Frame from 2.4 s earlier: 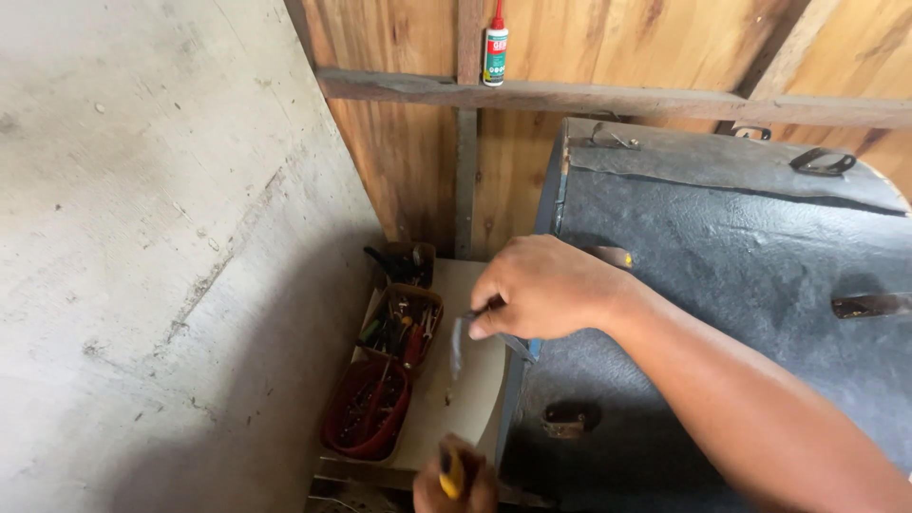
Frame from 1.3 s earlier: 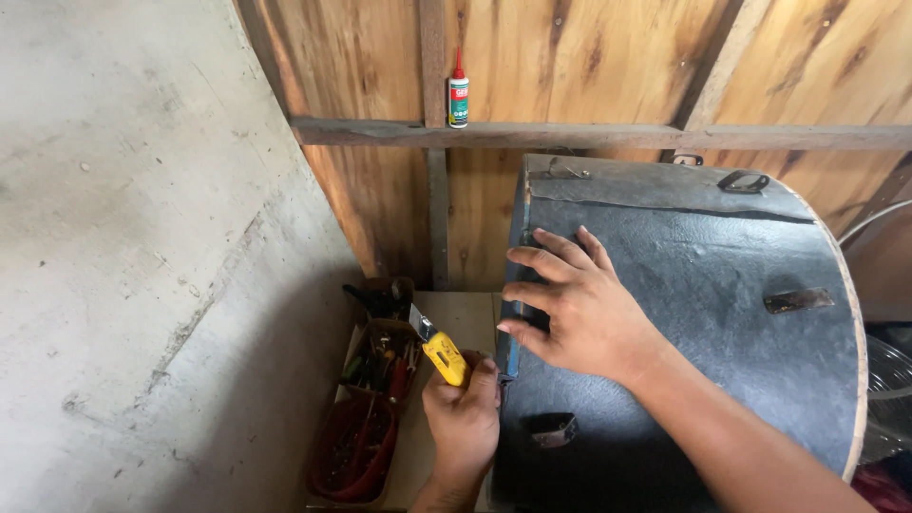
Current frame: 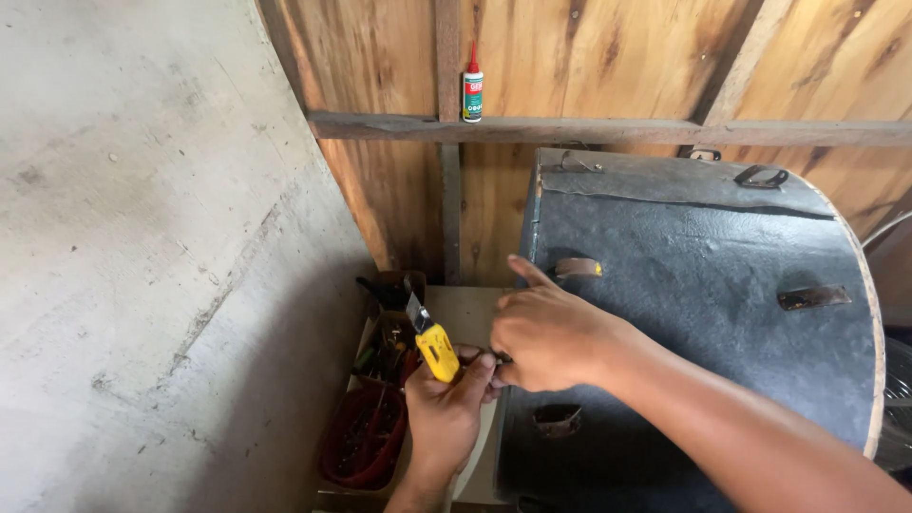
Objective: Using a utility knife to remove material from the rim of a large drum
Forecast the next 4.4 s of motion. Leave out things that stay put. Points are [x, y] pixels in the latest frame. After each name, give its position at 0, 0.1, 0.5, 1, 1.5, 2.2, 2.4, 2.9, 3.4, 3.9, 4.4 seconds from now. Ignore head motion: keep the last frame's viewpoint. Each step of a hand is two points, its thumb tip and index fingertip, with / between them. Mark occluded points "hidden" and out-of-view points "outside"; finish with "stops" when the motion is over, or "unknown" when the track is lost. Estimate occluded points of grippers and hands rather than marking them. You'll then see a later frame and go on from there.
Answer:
yellow utility knife: [435, 348] [426, 366] [507, 437] [508, 422] [512, 426] [504, 458] [502, 470] [442, 493] [465, 363] [451, 303] [423, 307]
large black drum shell: [691, 331] [691, 331] [691, 331] [691, 331] [691, 331] [691, 331] [691, 331] [691, 331] [688, 326] [685, 328] [676, 302]
thin gray strip of drum wrap: [497, 359] [485, 360] [484, 370] [481, 369] [483, 370] [481, 371] [484, 374] [481, 374] [488, 354] [488, 279] [467, 235]
left hand: [482, 355]/[485, 363] [468, 370]/[467, 371] [509, 458]/[500, 426] [496, 453]/[499, 406] [512, 468]/[502, 422] [506, 487]/[500, 459] [508, 504]/[492, 469] [470, 475]/[459, 474] [508, 379]/[495, 382] [505, 318]/[488, 308] [416, 343]/[393, 274]
right hand: [506, 384]/[521, 367] [500, 371]/[521, 363] [498, 341]/[523, 342] [493, 344]/[522, 344] [491, 341]/[522, 346] [496, 342]/[521, 344] [488, 340]/[515, 348] [495, 345]/[511, 350] [493, 336]/[482, 337] [484, 257]/[481, 263] [492, 203]/[489, 206]

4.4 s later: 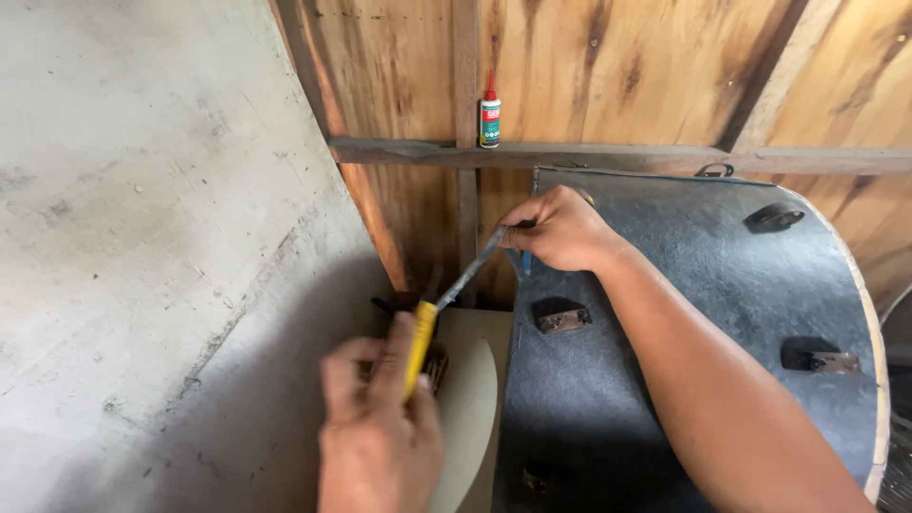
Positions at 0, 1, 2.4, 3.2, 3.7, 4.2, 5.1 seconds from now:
yellow utility knife: [419, 346] [513, 317] [506, 401] [459, 275] [458, 295] [445, 308] [426, 312]
thin gray strip of drum wrap: [473, 266] [496, 266] [491, 284] [503, 266] [502, 288] [493, 301] [474, 310]
left hand: [412, 383]/[389, 313] [507, 365]/[503, 312] [497, 455]/[499, 417] [522, 281]/[504, 278] [510, 298]/[499, 298] [493, 314]/[485, 310] [473, 319]/[466, 313]
right hand: [499, 236]/[496, 238] [488, 235]/[494, 245] [487, 242]/[492, 254] [490, 268]/[488, 258] [498, 289]/[493, 268] [495, 264]/[487, 260] [487, 310]/[493, 309]

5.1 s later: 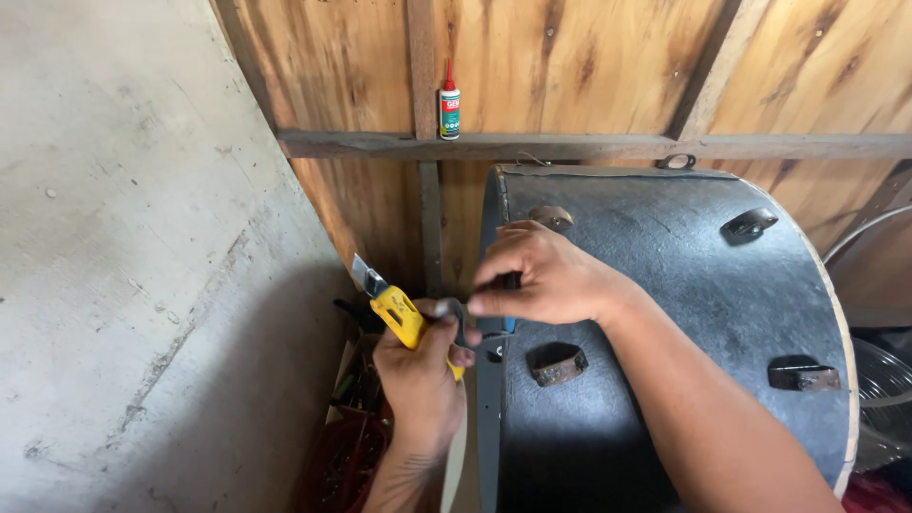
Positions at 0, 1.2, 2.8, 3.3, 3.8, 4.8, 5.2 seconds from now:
yellow utility knife: [402, 316] [484, 371] [495, 428] hidden hidden [476, 381] [487, 356]
left hand: [452, 321]/[444, 315] [487, 428]/[468, 369] [511, 472]/[505, 441] unknown
right hand: [469, 312]/[473, 310] [460, 296]/[487, 298] stops

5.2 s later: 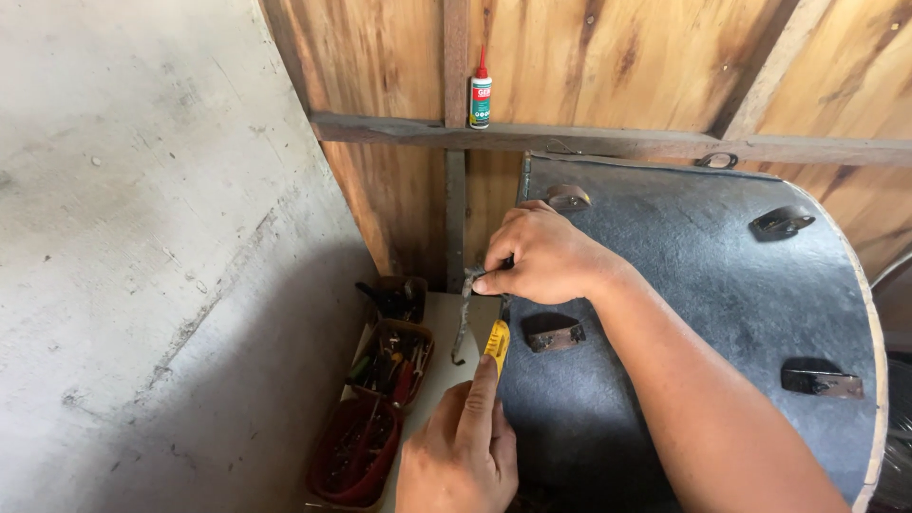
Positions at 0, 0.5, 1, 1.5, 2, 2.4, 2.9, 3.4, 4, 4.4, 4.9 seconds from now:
yellow utility knife: [496, 346] [507, 347] [505, 379] [492, 425] [488, 464] [424, 467] [437, 296] [363, 368] [338, 425] [315, 459] [335, 420]
large black drum shell: [690, 338] [692, 339] [696, 343] [693, 344] [692, 342] [689, 339] [691, 341] [684, 337] [687, 348] [691, 357] [684, 380]
thin gray strip of drum wrap: [465, 306] [471, 302] [476, 317] [466, 306] [473, 303] [468, 311] [479, 290] [456, 366] [443, 403] [433, 423] [439, 397]
left hand: [495, 405]/[486, 358] [497, 401]/[502, 361] [495, 424]/[503, 396] [492, 467]/[493, 446] [433, 451]/[430, 454] [453, 471]/[458, 445] [506, 304]/[473, 301] [428, 367]/[393, 364] [410, 415]/[371, 422] [392, 441]/[352, 452] [391, 415]/[380, 408]
right hand: [476, 287]/[500, 289] [473, 289]/[495, 287] [473, 287]/[506, 286] [473, 288]/[497, 287] [477, 280]/[497, 283] [474, 290]/[500, 293] [460, 269]/[485, 277] [467, 230]/[501, 244] [460, 256]/[508, 264] [457, 260]/[497, 267] [585, 321]/[586, 281]

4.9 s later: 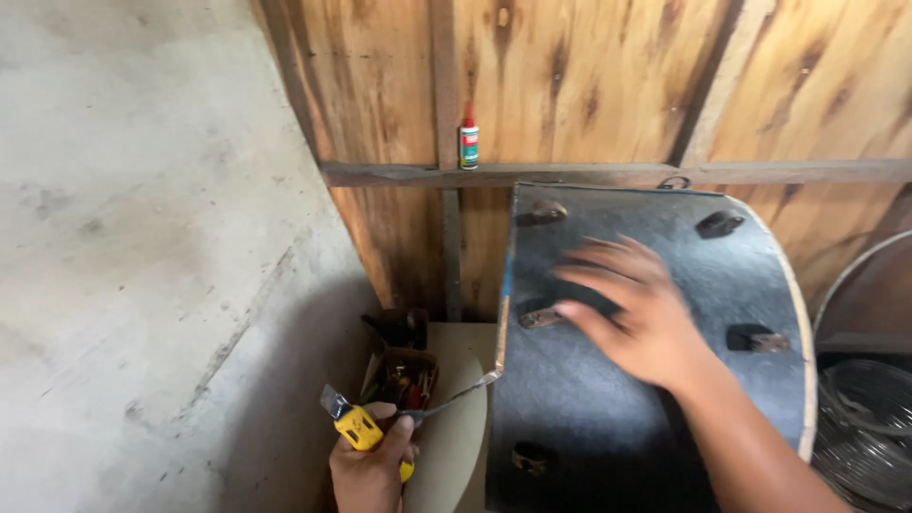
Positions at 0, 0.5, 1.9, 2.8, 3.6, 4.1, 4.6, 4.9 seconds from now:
yellow utility knife: [358, 426] [441, 405] [376, 295] [476, 399] [491, 385] [490, 408] [491, 430] [490, 454]
large black drum shell: [648, 352] [630, 341] [631, 369] [621, 349] [628, 347] [604, 340] stops
thin gray strip of drum wrap: [449, 400] [481, 396] [449, 318] [459, 351] [455, 359] [462, 353] [452, 372] [459, 360]
left hand: [407, 419]/[397, 414] [479, 409]/[478, 410] [412, 310]/[408, 298] [475, 451]/[457, 397] [490, 453]/[483, 399] [490, 459]/[487, 418] [485, 485]/[486, 445] [488, 503]/[485, 465]
right hand: [566, 313]/[565, 281] [738, 495]/[753, 470] [471, 347]/[465, 317] [466, 324]/[493, 328] stops

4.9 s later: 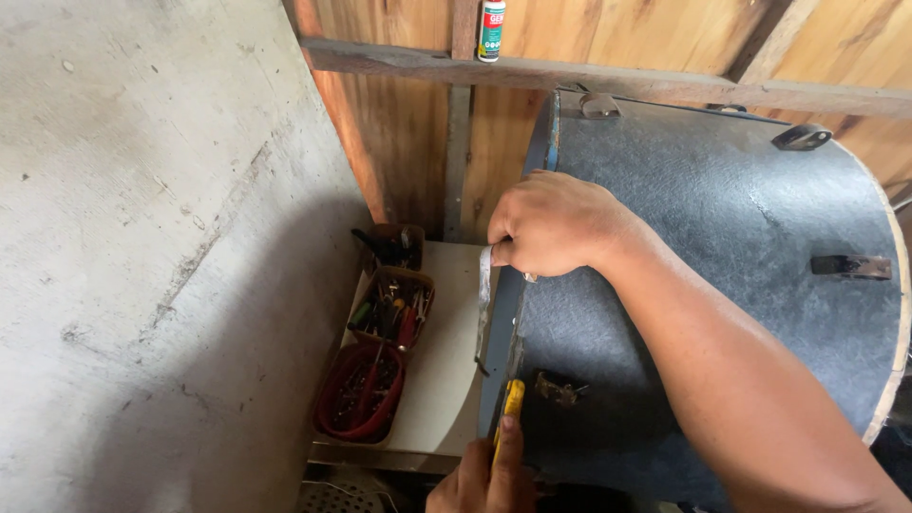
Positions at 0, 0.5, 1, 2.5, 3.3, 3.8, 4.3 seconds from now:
yellow utility knife: [512, 402] [501, 437] [431, 385] [450, 374] [515, 346] [526, 343] [515, 375]
large black drum shell: [698, 292] [702, 293] [708, 303] [716, 302] [724, 306] stops
thin gray strip of drum wrap: [483, 296] [475, 307] [486, 297] [470, 267] [460, 289] [488, 294] [464, 288]
left hand: [505, 451]/[507, 415] [493, 476]/[495, 450] [449, 394]/[446, 375] [448, 400]/[427, 348] [513, 400]/[497, 342] [505, 406]/[516, 352] [496, 433]/[507, 385]
right hand: [494, 255]/[521, 266] [494, 254]/[529, 265] [491, 260]/[503, 271] [500, 274]/[527, 278] [502, 270]/[520, 275] [509, 267]/[525, 277] [509, 266]/[530, 276]

